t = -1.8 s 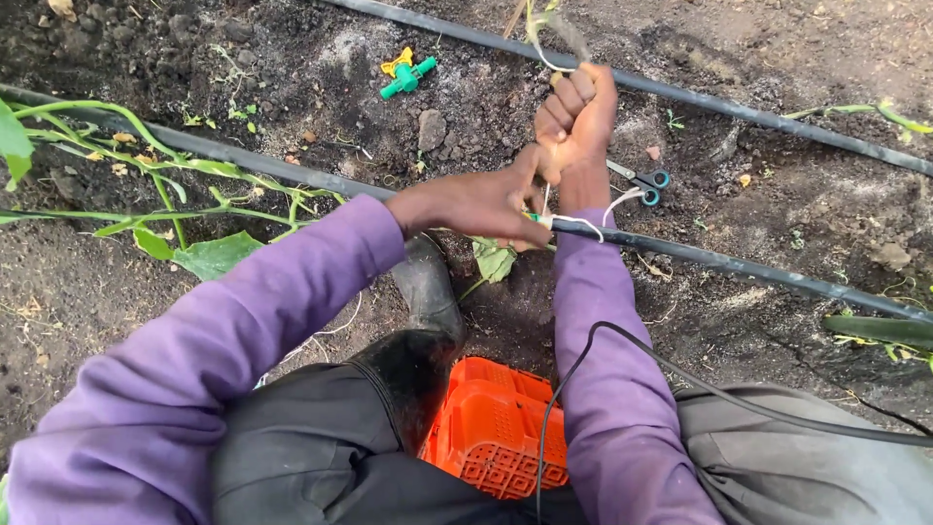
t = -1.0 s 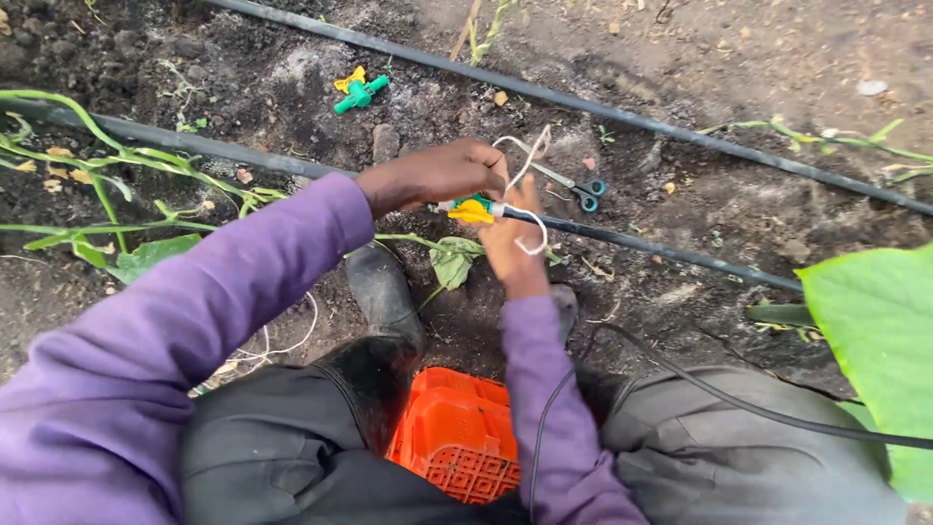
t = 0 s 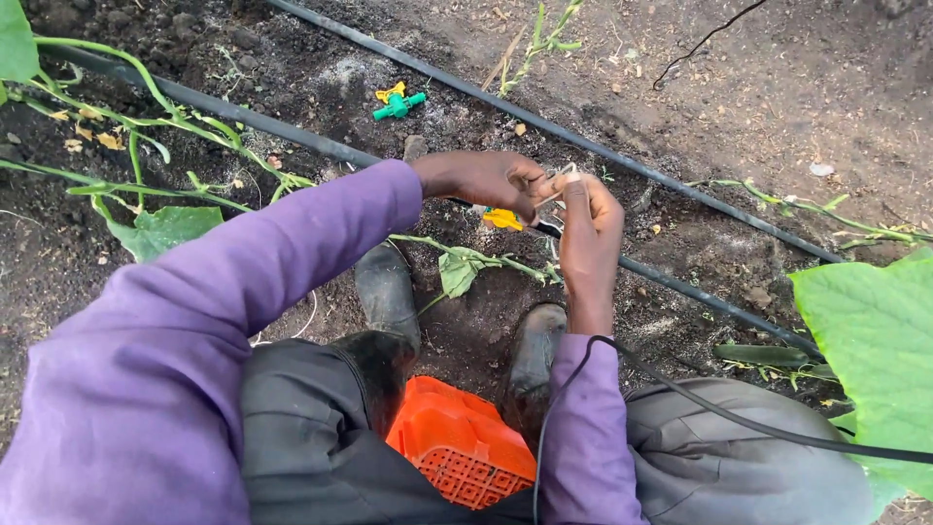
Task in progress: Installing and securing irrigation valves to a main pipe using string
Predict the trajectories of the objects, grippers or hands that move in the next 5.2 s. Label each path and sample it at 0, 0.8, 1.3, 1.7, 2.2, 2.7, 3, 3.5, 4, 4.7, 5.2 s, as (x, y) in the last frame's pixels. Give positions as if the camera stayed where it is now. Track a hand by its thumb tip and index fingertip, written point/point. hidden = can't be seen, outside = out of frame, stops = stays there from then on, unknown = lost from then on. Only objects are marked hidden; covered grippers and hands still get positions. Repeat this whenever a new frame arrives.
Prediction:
white string: (554, 187) (522, 232) (533, 223) (529, 229) (526, 235) (522, 235) (519, 231) (512, 239) (515, 211) (536, 197) (546, 181)
black irrigation pipe: (636, 267) (617, 265) (610, 261) (600, 252) (610, 254) (603, 253) (604, 249) (606, 247) (604, 236) (609, 250) (662, 284)
left hand: (534, 217)/(533, 206) (520, 216)/(528, 212) (522, 221)/(515, 225) (533, 225)/(520, 232) (531, 231)/(521, 236) (520, 226)/(533, 212) (524, 229)/(532, 215) (522, 235)/(525, 229) (532, 230)/(533, 194) (530, 194)/(519, 204) (530, 202)/(525, 207)
right hand: (569, 179)/(546, 192) (551, 261)/(545, 274) (531, 195)/(528, 205) (520, 157)/(522, 174) (527, 167)/(536, 185) (542, 142)/(544, 161) (542, 134)/(534, 152) (536, 130)/(527, 147) (560, 108)/(552, 123) (541, 194)/(521, 195) (598, 225)/(578, 238)

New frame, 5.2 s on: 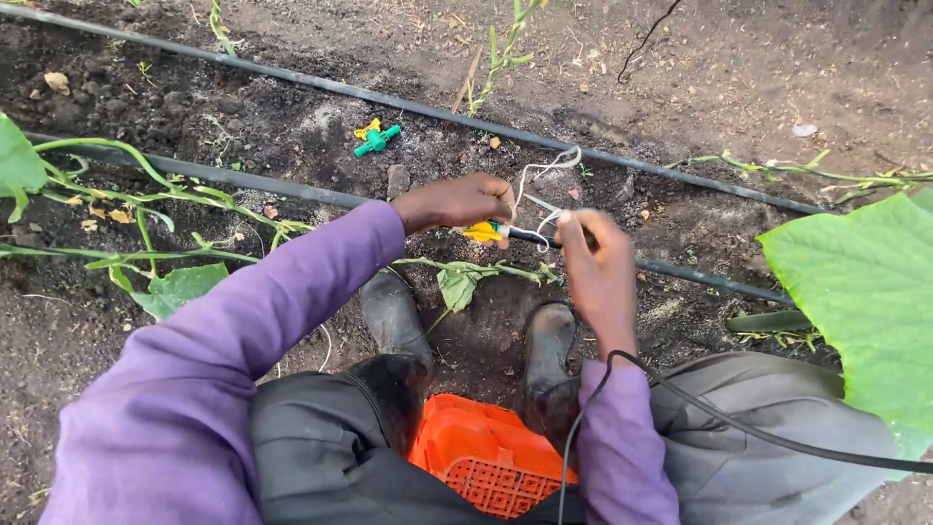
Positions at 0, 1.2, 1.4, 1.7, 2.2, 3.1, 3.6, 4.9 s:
white string: (522, 187) (517, 197) (526, 239) (513, 255) (515, 236) (495, 244) (495, 251) (501, 202)
black irrigation pipe: (649, 265) (607, 258) (599, 256) (605, 260) (587, 251) (581, 243) (581, 248) (575, 244)
left hand: (510, 208)/(506, 214) (489, 237)/(496, 225) (485, 242)/(492, 228) (489, 238)/(497, 227) (497, 238)/(506, 229) (494, 244)/(503, 236) (493, 250)/(497, 249) (513, 203)/(504, 196)
right hand: (570, 218)/(554, 234) (525, 208)/(507, 221) (535, 247)/(520, 254) (529, 264)/(524, 276) (496, 200)/(498, 212) (492, 169)/(493, 178) (492, 177)/(487, 183) (498, 115)/(508, 149)

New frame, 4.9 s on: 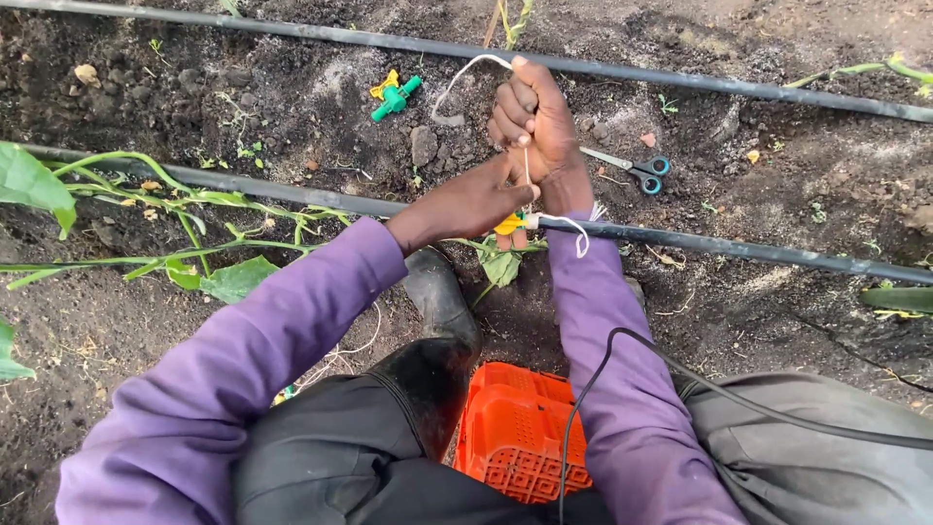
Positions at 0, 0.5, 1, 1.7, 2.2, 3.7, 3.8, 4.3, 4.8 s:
white string: (528, 182) (543, 167) (554, 162) (520, 156) (545, 251) (551, 210) (546, 211) (540, 212) (538, 216)
black irrigation pipe: (627, 233) (653, 237) (724, 269) (665, 261) (664, 262) (642, 238) (641, 232) stops
left hand: (541, 187)/(536, 168) (532, 182)/(532, 203) (542, 185)/(540, 201) (514, 240)/(525, 219) (519, 229)/(527, 217) (525, 234)/(530, 221) (524, 232)/(529, 216) (523, 236)/(536, 222) (517, 243)/(528, 226)
right hand: (518, 64)/(534, 110) (538, 189)/(513, 206) (598, 158)/(591, 175) (510, 189)/(492, 236) (552, 274)/(525, 284) (534, 113)/(539, 138) (535, 107)/(538, 141) (535, 101)/(534, 134) (538, 102)/(530, 134)

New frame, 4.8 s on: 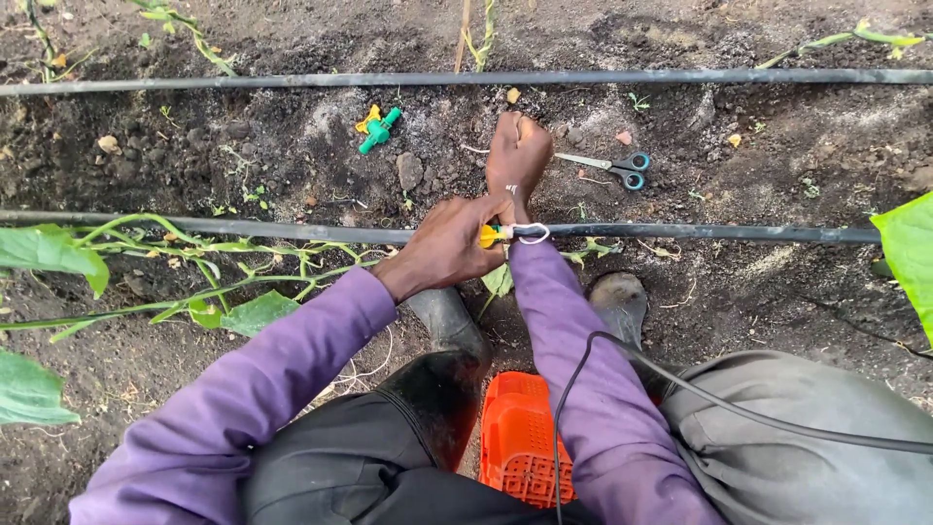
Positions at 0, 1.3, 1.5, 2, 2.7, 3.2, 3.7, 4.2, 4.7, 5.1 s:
white string: (522, 226) (513, 180) (508, 212) (497, 177) (480, 153) (542, 264) (525, 267) (529, 233) (533, 222) (537, 216)
green valve with yellow handle: (491, 235) (484, 215) (484, 218) (479, 231) (481, 231) (478, 228) (479, 226) (488, 239) (493, 225) (495, 220)
black irrigation pipe: (612, 229) (624, 218) (626, 225) (575, 241) (628, 248) (629, 249) (625, 250) (623, 262) (615, 247) (611, 240)
left hand: (497, 254)/(505, 237) (498, 225)/(501, 180) (497, 226)/(500, 176) (487, 238)/(492, 198) (486, 239)/(483, 203) (482, 239)/(498, 231) (491, 238)/(504, 227) (501, 255)/(505, 262) (507, 228)/(491, 251) (518, 223)/(487, 245)
right hand: (508, 119)/(504, 150) (529, 190)/(508, 203) (509, 293)/(504, 295) (569, 173)/(579, 149) (478, 158)/(486, 216) (563, 251)/(543, 264) (554, 249)/(542, 267) (512, 213)/(511, 233) (496, 155)/(500, 176) (509, 150)/(519, 179)

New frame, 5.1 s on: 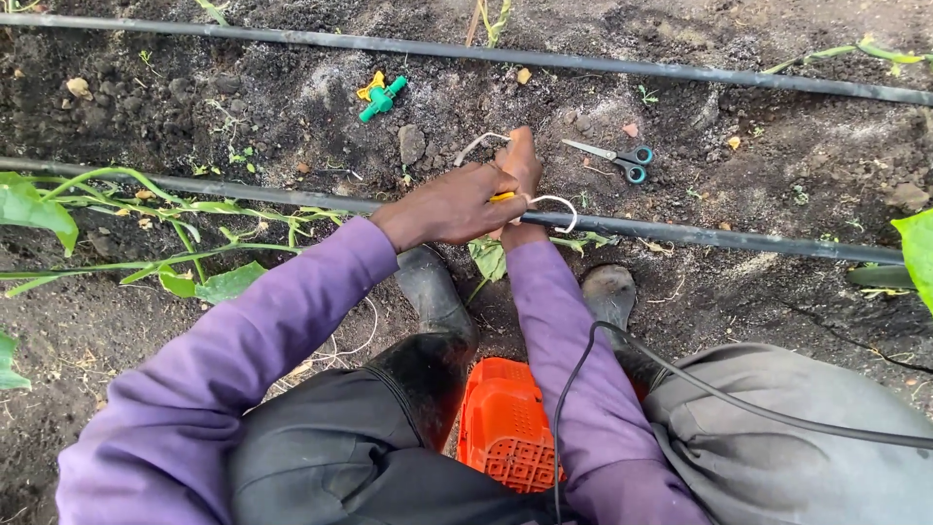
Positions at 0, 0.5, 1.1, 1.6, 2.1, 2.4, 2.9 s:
white string: (536, 201) (541, 188) (535, 197) (511, 204) (515, 165) (516, 162) (486, 131)
green valve with yellow handle: (503, 198) (500, 193) (498, 202) (493, 215) (495, 208) (492, 199) (490, 201)
black irrigation pipe: (620, 226) (621, 213) (627, 216) (616, 217) (627, 218) (639, 218) (663, 231)
left hand: (527, 203)/(492, 224) (528, 190)/(495, 220) (528, 202)/(508, 228) (510, 230)/(502, 199) (513, 218)/(506, 194) (505, 214)/(499, 187) (494, 217)/(498, 194)
right hand: (514, 131)/(521, 162) (514, 102)/(506, 130) (510, 100)/(504, 122) (488, 59)/(496, 94) (530, 67)/(531, 105) (518, 196)/(509, 196) (530, 163)/(531, 204)

